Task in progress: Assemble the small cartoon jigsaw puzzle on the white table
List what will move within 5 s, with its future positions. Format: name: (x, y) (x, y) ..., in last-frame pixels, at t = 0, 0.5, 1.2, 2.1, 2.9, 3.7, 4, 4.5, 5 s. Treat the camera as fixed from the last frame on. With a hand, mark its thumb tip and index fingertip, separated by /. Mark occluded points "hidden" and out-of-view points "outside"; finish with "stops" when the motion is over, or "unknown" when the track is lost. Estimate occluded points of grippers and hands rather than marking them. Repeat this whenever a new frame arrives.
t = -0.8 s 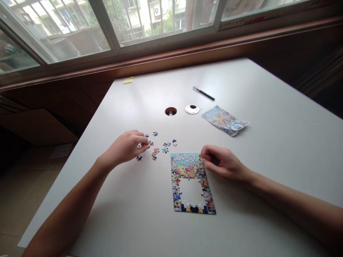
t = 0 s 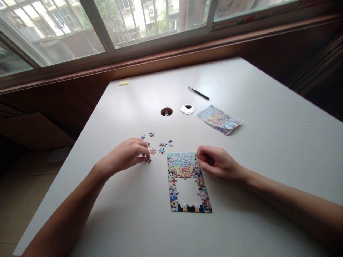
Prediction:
red-pink puzzle piece: (153, 151) (153, 151) (153, 151) (153, 152) (179, 180) stops
left hand: (150, 159)/(150, 161) (148, 161)/(147, 163) (138, 148)/(138, 150) (151, 152)/(149, 154) (177, 180)/(173, 180) (178, 181)/(174, 181) (178, 181)/(176, 181) (174, 187)/(172, 186) (169, 184)/(175, 186)
right hand: (202, 163)/(206, 164) (202, 163)/(205, 164) (201, 163)/(206, 164) (201, 163)/(205, 164) (197, 189)/(182, 183) stops

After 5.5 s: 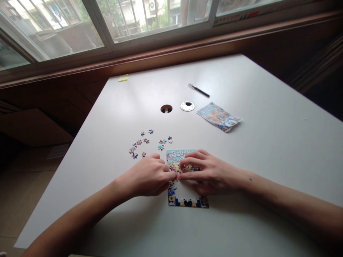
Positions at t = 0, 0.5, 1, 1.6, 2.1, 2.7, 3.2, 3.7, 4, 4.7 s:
black and cream patterned puzzle piece: (146, 141) (146, 141) (146, 141) (146, 141) (146, 141) (179, 163) (185, 175) (187, 176) (187, 177) (185, 172)
left hand: (171, 178)/(175, 179) (141, 146)/(144, 147) (128, 131)/(129, 129) (139, 136)/(144, 136) (146, 141)/(147, 140) (178, 169)/(178, 158) (180, 178)/(186, 174) (183, 182)/(186, 175) (183, 184)/(186, 176) (173, 174)/(183, 172)
right hand: (195, 184)/(180, 179) (203, 150)/(201, 152) (203, 150)/(202, 153) (203, 150)/(202, 153) (202, 150)/(201, 153) (196, 170)/(193, 167) (190, 180)/(192, 178) (193, 179)/(191, 177) (192, 180)/(191, 179) (194, 176)/(191, 177)

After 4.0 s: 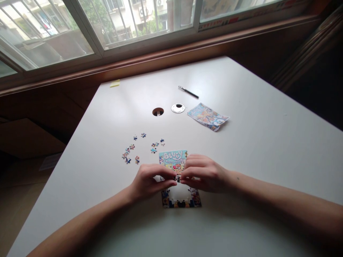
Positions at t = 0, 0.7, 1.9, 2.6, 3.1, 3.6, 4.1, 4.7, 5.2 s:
turquoise puzzle piece: (154, 151) (154, 151) (154, 151) (154, 151) (154, 151) (153, 150) (150, 151) (146, 154) (146, 154)
left hand: (175, 185)/(177, 177) (165, 176)/(174, 174) (167, 177)/(176, 175) (168, 179)/(177, 178) (168, 179)/(177, 177) (151, 151)/(157, 145) (149, 151)/(153, 147) (139, 145)/(144, 141) (147, 147)/(149, 145)
right hand: (183, 181)/(182, 180) (185, 177)/(182, 178) (188, 173)/(179, 177) (185, 175)/(176, 177) (185, 173)/(177, 177) (196, 161)/(193, 162) stops

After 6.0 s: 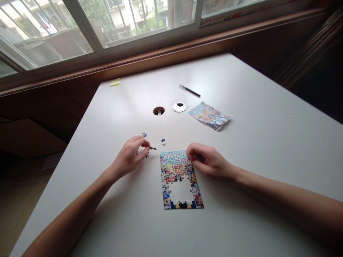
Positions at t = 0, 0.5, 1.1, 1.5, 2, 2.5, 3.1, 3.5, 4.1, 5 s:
blue and tan puzzle piece: (153, 148) (143, 140) (138, 138) (141, 140) (145, 143) (149, 150) stops
left hand: (148, 147)/(149, 149) (139, 142)/(140, 143) (134, 139)/(136, 137) (141, 146)/(146, 146) (142, 144)/(142, 141) (131, 140)/(131, 142) (137, 163)/(137, 160) (135, 162)/(134, 163) (136, 165)/(137, 166) (126, 156)/(123, 157)

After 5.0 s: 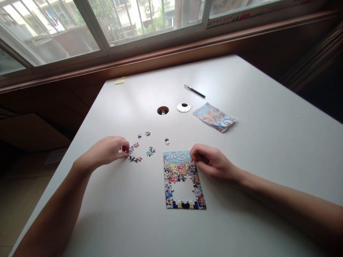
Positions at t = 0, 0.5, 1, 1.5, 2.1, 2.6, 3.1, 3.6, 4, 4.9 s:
pink and brown multicolored puzzle piece: (128, 153) (129, 152) (127, 154) (129, 151) (186, 175) (186, 175) (188, 177) stops
left hand: (129, 154)/(127, 155) (127, 153)/(126, 153) (127, 153)/(126, 156) (129, 151)/(130, 154) (183, 178)/(186, 177) (184, 175)/(187, 172) (186, 179)/(187, 176) (185, 180)/(186, 177) (185, 180)/(187, 177) (130, 151)/(131, 151)
right hand: (201, 162)/(198, 163) (201, 162)/(198, 163) (201, 162)/(198, 163) (201, 162)/(198, 164) (191, 175)/(188, 178) (191, 164)/(190, 169) (196, 164)/(188, 162) (190, 173)/(185, 166) (190, 173)/(184, 165) (198, 157)/(196, 155)

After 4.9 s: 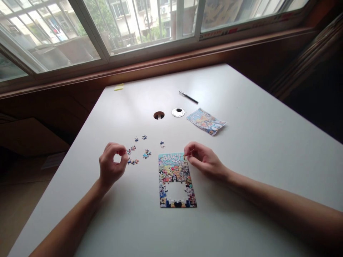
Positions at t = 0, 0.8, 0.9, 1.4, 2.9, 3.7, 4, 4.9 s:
orange and dark multicolored puzzle piece: (135, 162) (135, 162) (135, 162) (135, 162) (135, 162) hidden hidden (171, 189)
left hand: (126, 153)/(127, 154) (128, 158)/(131, 157) (128, 158)/(131, 157) (133, 159)/(135, 159) (128, 158)/(132, 157) (163, 190)/(169, 189) (170, 195)/(175, 194) (168, 197)/(168, 192)
right hand: (189, 158)/(187, 156) (191, 160)/(188, 158) (191, 160)/(188, 158) (191, 160)/(188, 158) (191, 160)/(187, 158) (179, 195)/(179, 186) (175, 200)/(179, 198) (180, 192)/(174, 190)

